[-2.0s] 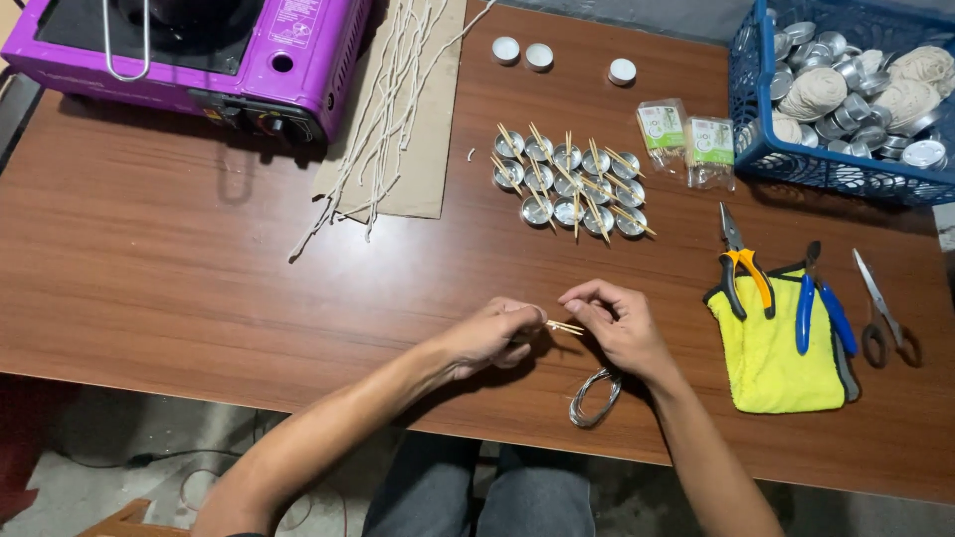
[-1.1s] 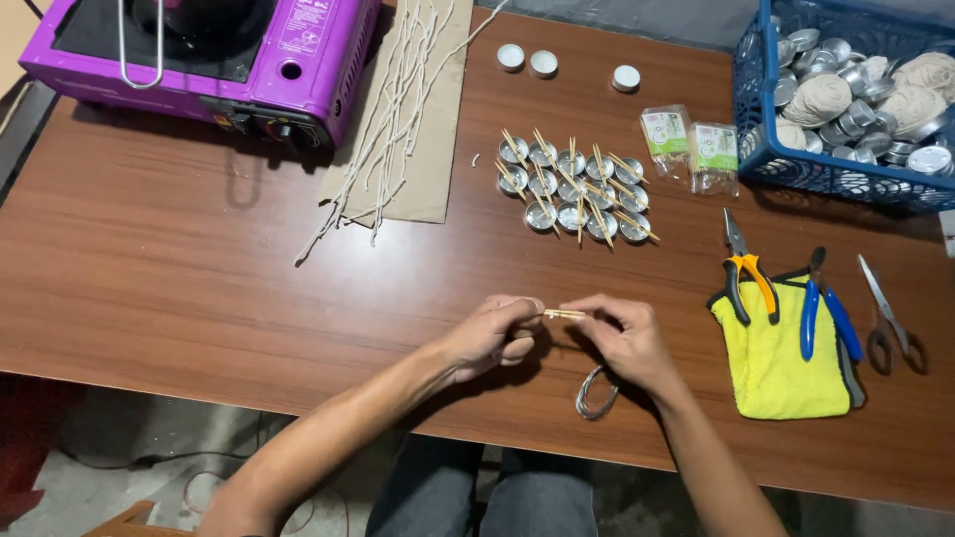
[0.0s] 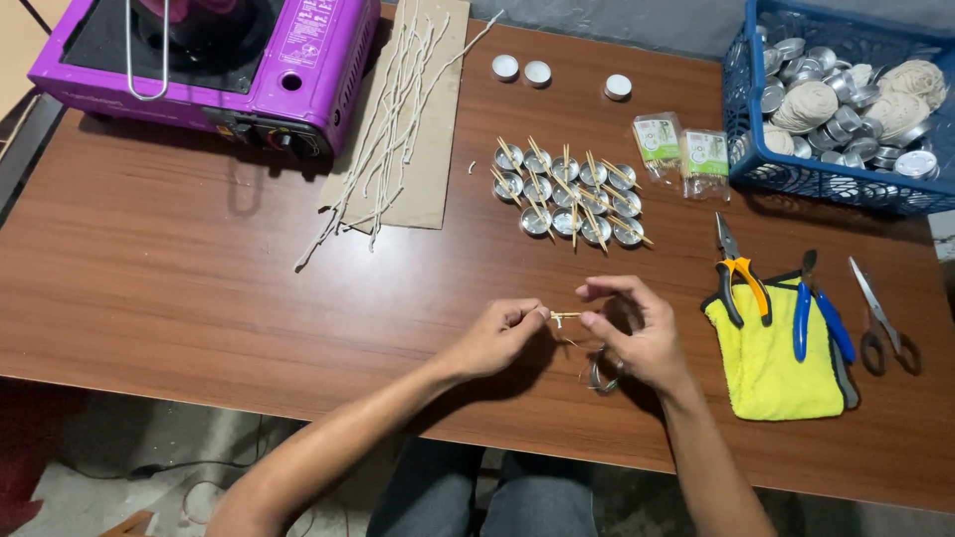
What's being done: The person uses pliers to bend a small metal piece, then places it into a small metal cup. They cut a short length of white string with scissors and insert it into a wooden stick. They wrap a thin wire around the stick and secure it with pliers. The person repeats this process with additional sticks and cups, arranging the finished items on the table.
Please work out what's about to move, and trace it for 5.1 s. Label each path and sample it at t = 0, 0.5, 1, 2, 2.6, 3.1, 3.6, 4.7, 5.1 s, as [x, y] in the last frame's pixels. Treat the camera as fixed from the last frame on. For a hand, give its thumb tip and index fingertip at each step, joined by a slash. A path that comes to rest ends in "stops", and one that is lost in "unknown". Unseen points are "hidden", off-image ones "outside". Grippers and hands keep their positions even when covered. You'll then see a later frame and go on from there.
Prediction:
pair of toothpicks with wick: [560, 315] [562, 318] [561, 316] [562, 315] [553, 315] [552, 319] [553, 321] [550, 289] [553, 294]
blue-handled wire cutters: [812, 301] [812, 301] [812, 301] [812, 301] [812, 301] [812, 301] [812, 301] [834, 295] [643, 326]
left hand: [548, 313]/[538, 340] [548, 313]/[531, 339] [547, 315]/[535, 335] [534, 323]/[537, 310] [527, 319]/[528, 323] [520, 323]/[529, 317] [536, 326]/[541, 324] [534, 306]/[527, 300] [525, 306]/[531, 301]
right hand: [584, 323]/[588, 286] [576, 321]/[567, 315] [574, 322]/[562, 315] [569, 317]/[561, 313] [563, 320]/[555, 314] [563, 322]/[552, 318] [563, 324]/[552, 318] [827, 298]/[837, 298] [647, 335]/[657, 340]

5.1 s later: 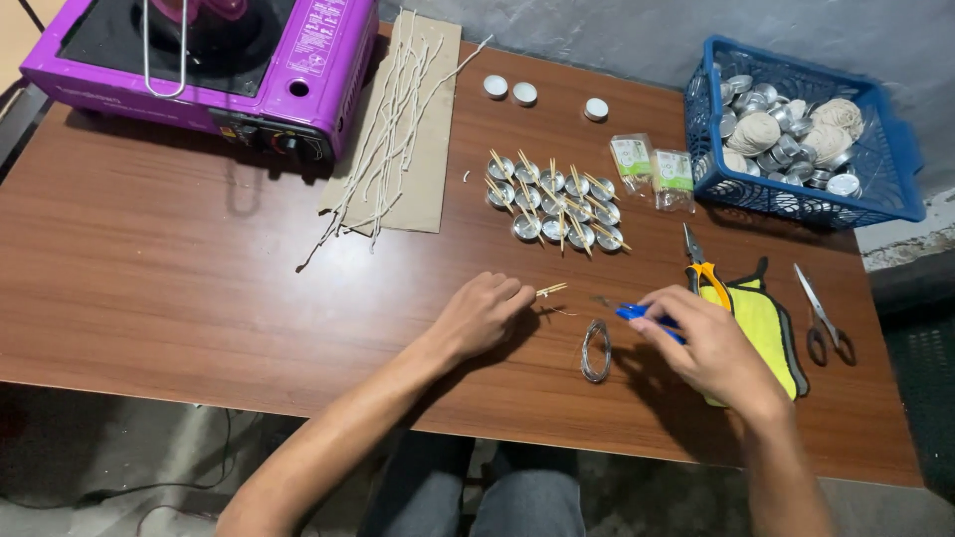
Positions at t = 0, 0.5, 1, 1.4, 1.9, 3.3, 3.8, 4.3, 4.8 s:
coil of thin wire: [597, 352] [597, 352] [597, 352] [597, 352] [597, 352] [752, 282] [739, 260] stops
blue-handled wire cutters: [636, 313] [592, 305] [587, 305] [587, 305] [655, 293] [768, 299] stops
right hand: [636, 324]/[645, 329] [596, 309]/[619, 320] [591, 308]/[613, 324] [586, 311]/[614, 320] [648, 297]/[669, 308] [721, 290]/[760, 274] [660, 259]/[668, 243] [554, 295]/[547, 292] [549, 301]/[549, 298]

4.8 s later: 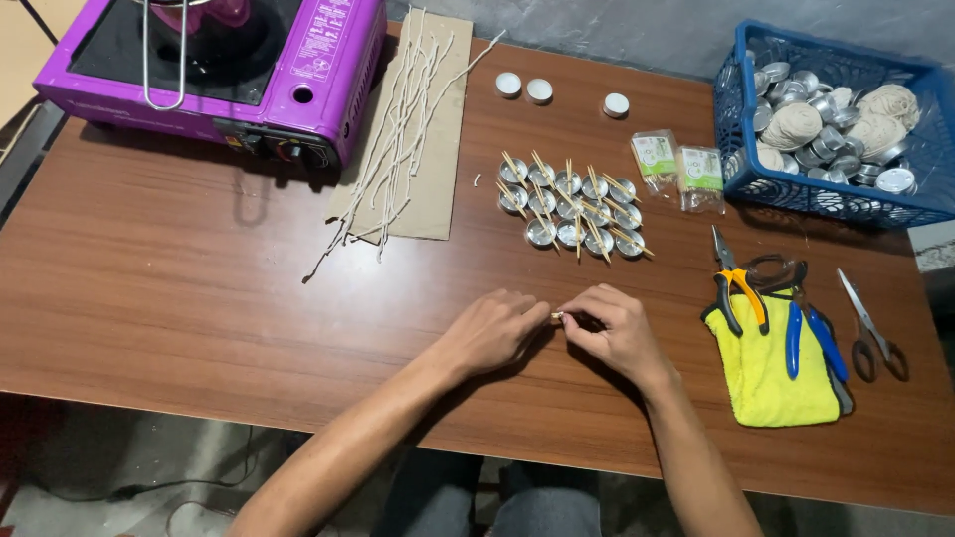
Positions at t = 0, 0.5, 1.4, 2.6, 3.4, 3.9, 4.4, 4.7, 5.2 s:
right hand: [561, 316]/[560, 313] [557, 318]/[561, 317] [559, 321]/[556, 315] [558, 322]/[561, 320] [563, 327]/[565, 320] [562, 328]/[562, 320] [562, 329]/[563, 326] [567, 325]/[563, 323] [644, 295]/[643, 278]

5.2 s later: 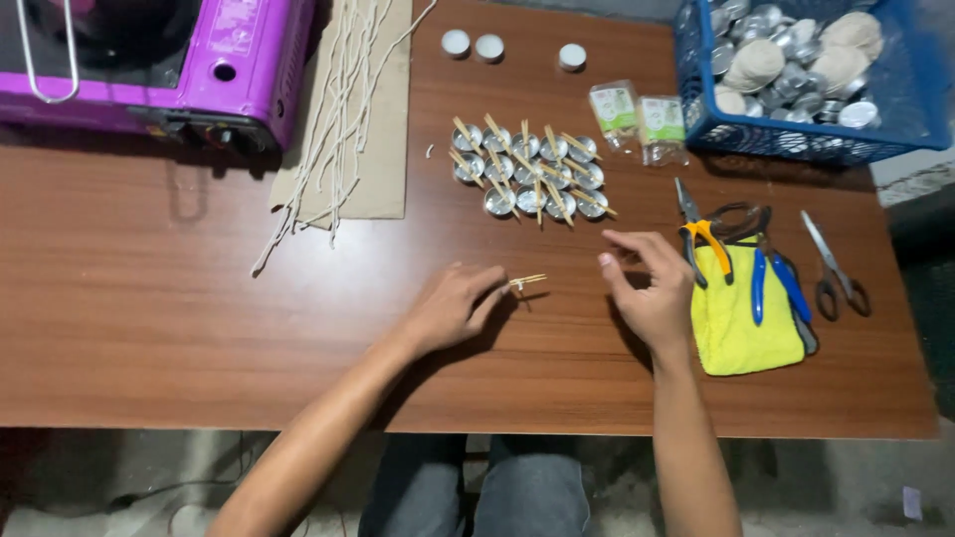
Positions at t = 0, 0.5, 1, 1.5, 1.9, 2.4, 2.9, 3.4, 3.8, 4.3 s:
pair of toothpicks with wick: [522, 280] [520, 279] [517, 279] [519, 283] [525, 289] [528, 298] [531, 299] [530, 297] [526, 273] [517, 262]
orange and black needle-nose pliers: [697, 228] [695, 227] [726, 233] [603, 334] [560, 357] [555, 349] [553, 346] [553, 344] [549, 319] [538, 307]
left hand: [508, 294]/[502, 297] [510, 292]/[506, 296] [505, 286]/[502, 301] [504, 291]/[500, 307] [510, 296]/[496, 318] [513, 304]/[495, 323] [515, 307]/[500, 327] [515, 306]/[509, 323] [508, 277]/[507, 297] [509, 259]/[508, 288]
right hand: [604, 254]/[602, 237] [687, 255]/[712, 250] [732, 253]/[731, 269] [638, 358]/[585, 341] [595, 379]/[535, 382] [585, 372]/[534, 390] [581, 371]/[544, 387] [581, 367]/[549, 378] [570, 324]/[541, 339] [554, 310]/[529, 329]

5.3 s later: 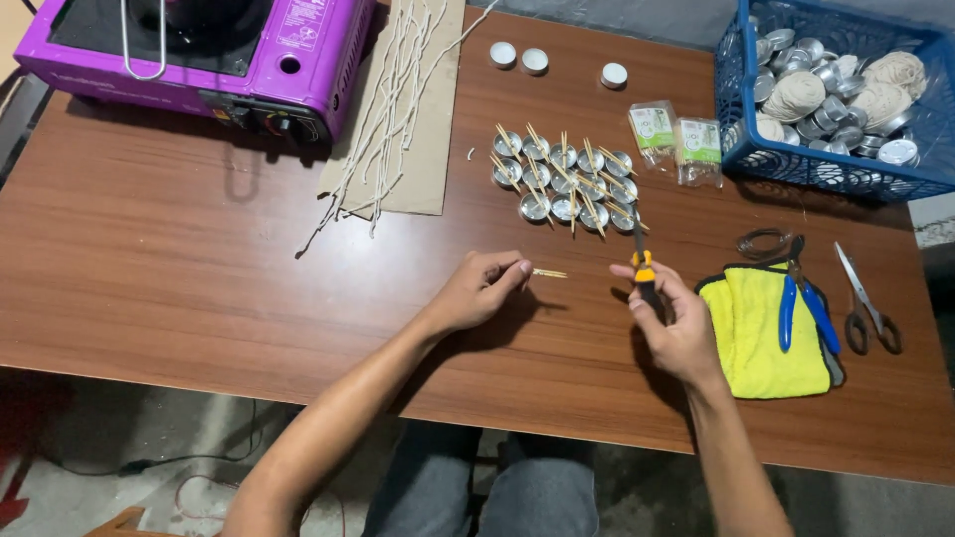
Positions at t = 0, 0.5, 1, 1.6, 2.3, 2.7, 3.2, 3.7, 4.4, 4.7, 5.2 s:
orange and black needle-nose pliers: [642, 261] [640, 245] [616, 277] [605, 288] [606, 291] stops
left hand: [528, 263]/[520, 290] [527, 261]/[524, 287] [531, 262]/[527, 285] [537, 269]/[531, 292] [539, 271]/[531, 296] stops
right hand: [629, 302]/[634, 308] [628, 263]/[620, 272] [603, 294]/[631, 290] [597, 304]/[623, 300] [598, 305]/[623, 303] [599, 304]/[623, 302] [600, 305]/[625, 305] [602, 305]/[627, 306] [602, 304]/[635, 311] [592, 313]/[630, 298] [601, 310]/[620, 278]

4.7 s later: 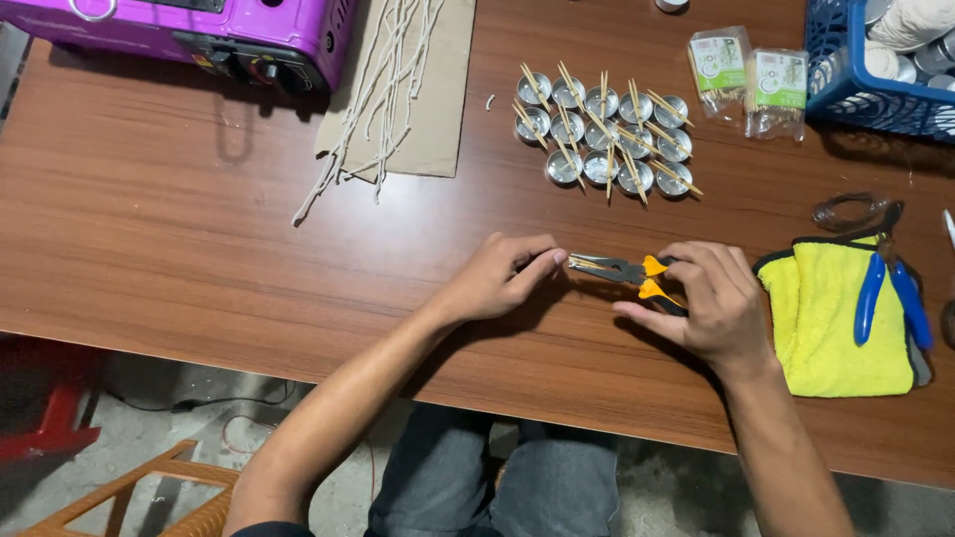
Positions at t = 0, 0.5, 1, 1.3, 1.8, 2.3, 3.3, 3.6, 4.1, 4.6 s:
pair of toothpicks with wick: [577, 261] [578, 264] [580, 263] [581, 264] [580, 262] [574, 245] [571, 223] [574, 226] stops
orange and black needle-nose pliers: [643, 274] [644, 276] [647, 275] [648, 276] [648, 271] [681, 252] [601, 282] stops
left hand: [565, 251]/[552, 279] [567, 255]/[555, 281] [568, 254]/[558, 279] [569, 255]/[559, 280] [568, 257]/[562, 281] [552, 247]/[551, 269] [556, 232]/[566, 255] [560, 236]/[570, 257] [567, 228]/[569, 262] [565, 235]/[560, 269]
right hand: [623, 297]/[671, 281] [636, 289]/[660, 254] [632, 284]/[667, 260] [632, 280]/[667, 261] [642, 289]/[678, 265] [665, 273]/[686, 269] [613, 295]/[580, 314] [617, 292]/[595, 305] [622, 278]/[609, 308] [622, 288]/[584, 292]

